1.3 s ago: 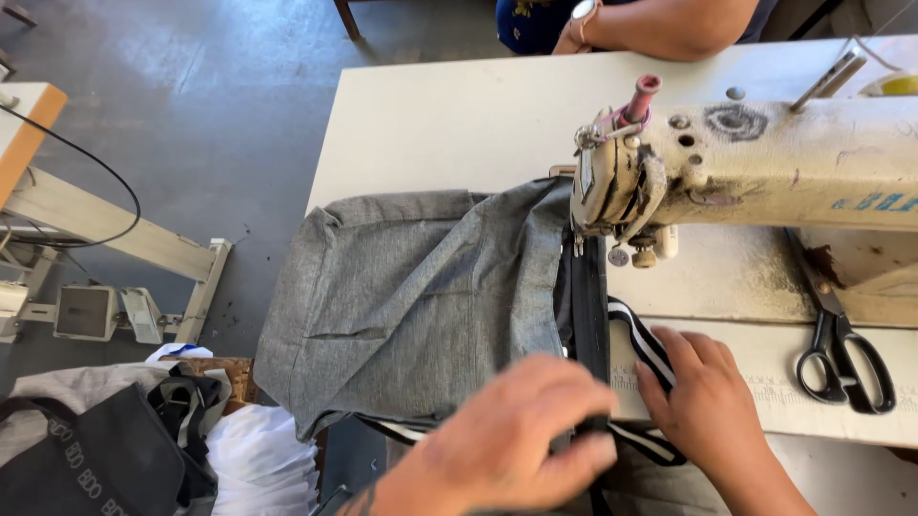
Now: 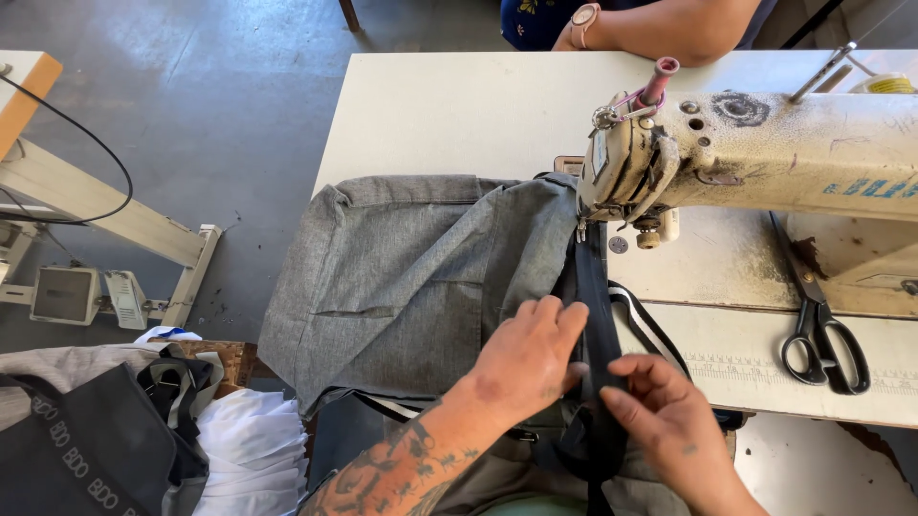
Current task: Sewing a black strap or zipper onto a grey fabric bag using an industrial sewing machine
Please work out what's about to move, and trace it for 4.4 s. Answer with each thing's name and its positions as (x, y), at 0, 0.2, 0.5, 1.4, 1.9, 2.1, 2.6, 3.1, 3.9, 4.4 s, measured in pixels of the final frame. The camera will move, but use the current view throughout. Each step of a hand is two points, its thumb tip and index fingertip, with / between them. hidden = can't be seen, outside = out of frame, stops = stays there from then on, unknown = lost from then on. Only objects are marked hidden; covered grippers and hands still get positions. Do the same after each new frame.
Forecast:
black zipper tape: (601, 351) (593, 354) (603, 356) (630, 357) (608, 351) (611, 349) (637, 360) (649, 358) (596, 356) (588, 353)
left hand: (577, 368)/(574, 329) (568, 349)/(578, 352) (588, 353)/(595, 338) (580, 406)/(580, 340) (575, 410)/(581, 343) (577, 419)/(585, 350) (564, 417)/(579, 350) (549, 417)/(571, 351) (565, 423)/(579, 351) (564, 426)/(572, 363)
right hand: (607, 396)/(610, 374) (634, 370)/(633, 354) (607, 309)/(593, 279) (613, 322)/(596, 292) (607, 325)/(587, 304) (616, 321)/(590, 299) (619, 323)/(602, 296) (633, 313)/(609, 292) (618, 338)/(587, 316) (603, 347)/(582, 318)

